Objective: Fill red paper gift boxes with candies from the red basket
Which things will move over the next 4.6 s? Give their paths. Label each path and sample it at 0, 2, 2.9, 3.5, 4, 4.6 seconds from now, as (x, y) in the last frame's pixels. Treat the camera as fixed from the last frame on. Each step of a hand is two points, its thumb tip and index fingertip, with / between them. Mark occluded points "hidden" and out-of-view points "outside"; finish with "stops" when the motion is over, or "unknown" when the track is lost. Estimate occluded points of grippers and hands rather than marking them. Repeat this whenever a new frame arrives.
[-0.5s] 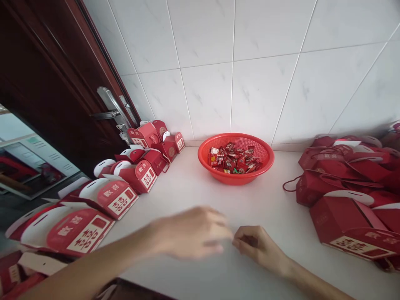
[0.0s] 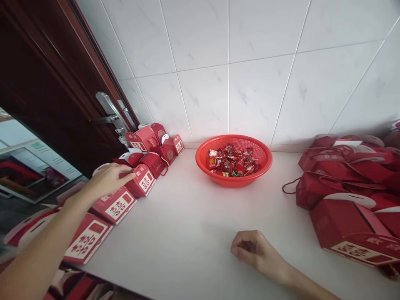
red paper gift box with white interior: (139, 180) (226, 209) (224, 220) (227, 212) stops
right hand: (229, 253)/(236, 259) (237, 191)/(238, 194) (244, 186)/(252, 191) (245, 171)/(248, 179) (253, 149)/(253, 157) (250, 154)/(251, 160)

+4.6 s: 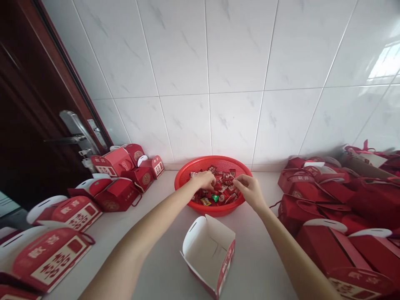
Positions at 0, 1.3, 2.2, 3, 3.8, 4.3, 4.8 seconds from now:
white candy packet with red hearts: hidden (221, 176) (231, 179) (230, 179) (225, 179) (224, 179) (219, 170)
left hand: (213, 192)/(213, 190) (225, 168)/(213, 174) (230, 186)/(229, 184) (229, 187)/(228, 186) (227, 177)/(221, 183) (227, 178)/(222, 183) (218, 167)/(218, 172)
right hand: (232, 180)/(234, 186) (232, 179)/(233, 183) (233, 174)/(237, 182) (230, 176)/(233, 186) (224, 186)/(229, 191) (223, 191)/(224, 192) (222, 186)/(223, 189)

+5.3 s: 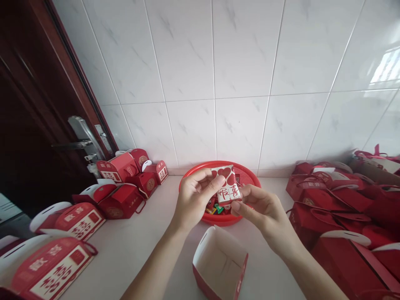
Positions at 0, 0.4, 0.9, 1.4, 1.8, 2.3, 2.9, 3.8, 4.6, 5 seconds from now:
white candy packet with red hearts: (226, 184) (226, 186) (234, 184) (231, 185) (230, 185) (231, 185) (231, 193) (244, 183) (242, 185) (244, 187)
left hand: (225, 176)/(224, 182) (226, 180)/(226, 187) (230, 184)/(223, 167) (226, 186)/(223, 165) (225, 183)/(220, 164) (220, 177)/(222, 173) (226, 180)/(230, 183) (242, 197)/(242, 180) (236, 194)/(238, 174) (233, 190)/(242, 180)
right hand: (232, 201)/(233, 207) (230, 204)/(232, 208) (248, 193)/(248, 201) (242, 200)/(248, 186) (243, 192)/(246, 197) (241, 192)/(246, 197) (241, 193)/(242, 203) (253, 184)/(259, 178) (249, 190)/(249, 176) (251, 192)/(253, 181)

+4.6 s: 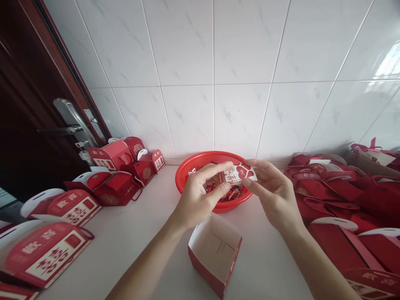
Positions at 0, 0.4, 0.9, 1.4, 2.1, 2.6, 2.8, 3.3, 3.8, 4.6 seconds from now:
left hand: (232, 182)/(234, 162) (230, 178)/(238, 168) (229, 177)/(236, 173) (226, 174)/(230, 172) (226, 174)/(230, 167) (227, 175)/(231, 168) (227, 174)/(230, 168) (231, 179)/(232, 169) stops
right hand: (245, 177)/(246, 164) (248, 179)/(250, 169) (246, 180)/(249, 175) (251, 172)/(249, 178) (252, 172)/(250, 175) (251, 172)/(253, 174) (251, 173)/(253, 175) (253, 172)/(253, 174) (252, 173)/(253, 173) (250, 175)/(253, 174)

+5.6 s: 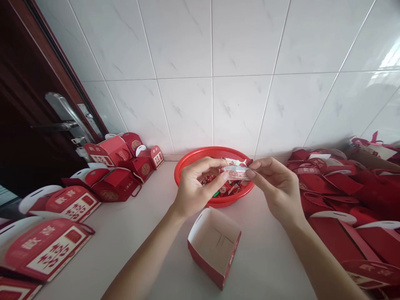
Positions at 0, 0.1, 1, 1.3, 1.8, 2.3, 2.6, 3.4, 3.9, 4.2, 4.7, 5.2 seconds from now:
right hand: (248, 170)/(252, 171) (248, 170)/(252, 171) (246, 171)/(251, 173) (246, 171)/(251, 173) (246, 172)/(250, 174) (246, 172)/(250, 173) (245, 173)/(249, 170) (242, 178)/(248, 171) stops

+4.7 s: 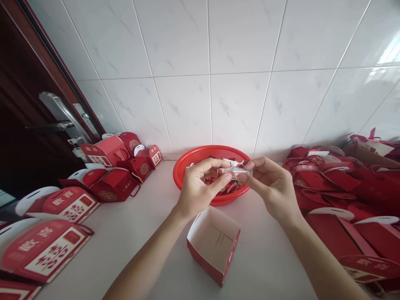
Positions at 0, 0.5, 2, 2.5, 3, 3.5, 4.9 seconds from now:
white candy packet with red hearts: (234, 169) (233, 169) (235, 164) (238, 163) (240, 167) (246, 159) (239, 156)
left hand: (233, 175)/(232, 168) (233, 175)/(231, 171) (222, 164)/(224, 161) (230, 174)/(238, 175) (230, 179)/(234, 181) (219, 195)/(229, 188) (222, 168)/(220, 171)
right hand: (239, 175)/(246, 172) (239, 176)/(246, 174) (240, 165)/(242, 160) (246, 161)/(243, 166) (244, 161)/(240, 166) (244, 157)/(246, 158) (237, 155)/(239, 156)

